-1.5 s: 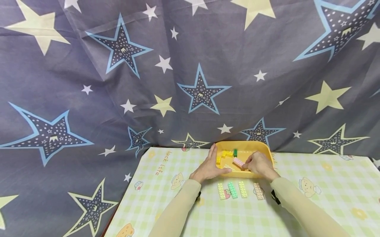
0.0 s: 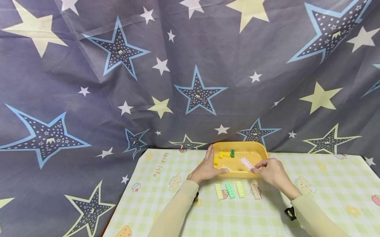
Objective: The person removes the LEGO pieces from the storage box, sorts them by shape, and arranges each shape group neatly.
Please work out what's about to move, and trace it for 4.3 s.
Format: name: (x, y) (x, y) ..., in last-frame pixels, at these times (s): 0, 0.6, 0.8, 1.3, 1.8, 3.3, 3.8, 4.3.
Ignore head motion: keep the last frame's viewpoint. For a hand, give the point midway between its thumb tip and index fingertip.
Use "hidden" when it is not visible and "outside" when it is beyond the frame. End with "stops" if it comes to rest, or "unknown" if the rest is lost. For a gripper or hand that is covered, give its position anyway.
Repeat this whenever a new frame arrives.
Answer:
long pink LEGO plate: (248, 164) (264, 175) (267, 179) (268, 188) stops
right hand: (247, 169) (263, 180) (266, 185) (267, 194) (266, 197) (248, 169) (231, 166) (227, 169)

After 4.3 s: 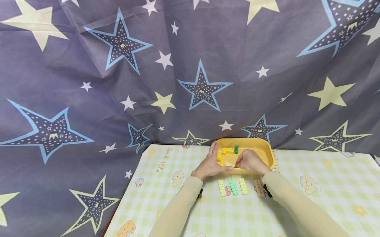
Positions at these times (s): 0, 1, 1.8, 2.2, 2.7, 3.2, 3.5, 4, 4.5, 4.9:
long pale yellow LEGO plate: (230, 165) (231, 162) (232, 158) (237, 154) (249, 154) (264, 160) (278, 168) (284, 180) (285, 185) (284, 187)
right hand: (231, 166) (230, 165) (230, 160) (235, 158) (247, 158) (262, 164) (275, 172) (281, 184) (283, 190) (281, 193)

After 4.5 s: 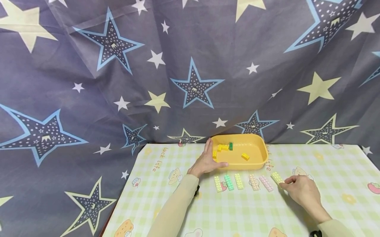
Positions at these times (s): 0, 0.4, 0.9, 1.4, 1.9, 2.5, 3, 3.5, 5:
right hand: (276, 184) (275, 186) (274, 178) (258, 160) (247, 153) (245, 158) (245, 159) (242, 159) (241, 155)

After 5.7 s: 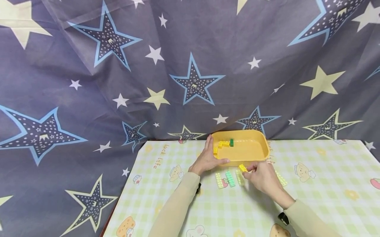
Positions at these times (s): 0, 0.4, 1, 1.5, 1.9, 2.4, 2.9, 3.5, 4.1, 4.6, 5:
small yellow LEGO brick: (243, 169) (239, 184) (230, 203) (227, 201) stops
right hand: (239, 173) (235, 188) (227, 208) (224, 207) (224, 201) (228, 166) (229, 147) (226, 146) (226, 146) (230, 145) (229, 143)

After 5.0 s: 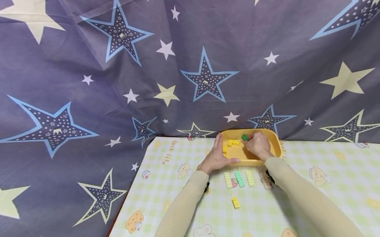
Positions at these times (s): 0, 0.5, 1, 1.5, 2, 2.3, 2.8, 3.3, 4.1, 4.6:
small dark green LEGO brick: (245, 138) (247, 140) (247, 143) (248, 152) (251, 161) (249, 170) (248, 182) (249, 195) (249, 199) (248, 199)
right hand: (240, 142) (243, 142) (244, 146) (245, 155) (247, 165) (245, 174) (244, 188) (244, 200) (246, 205) (249, 194)

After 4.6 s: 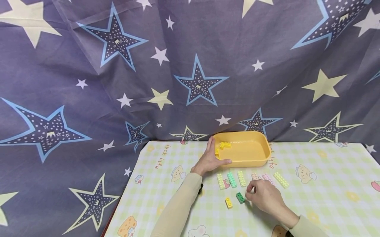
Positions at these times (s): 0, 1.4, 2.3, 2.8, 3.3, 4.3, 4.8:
small yellow LEGO brick: (227, 145) (227, 145) (227, 146) (229, 145) (231, 145) (238, 148) (242, 151)
right hand: (241, 194) (228, 146) (225, 148) (228, 146) (229, 147) (235, 151) (238, 154)

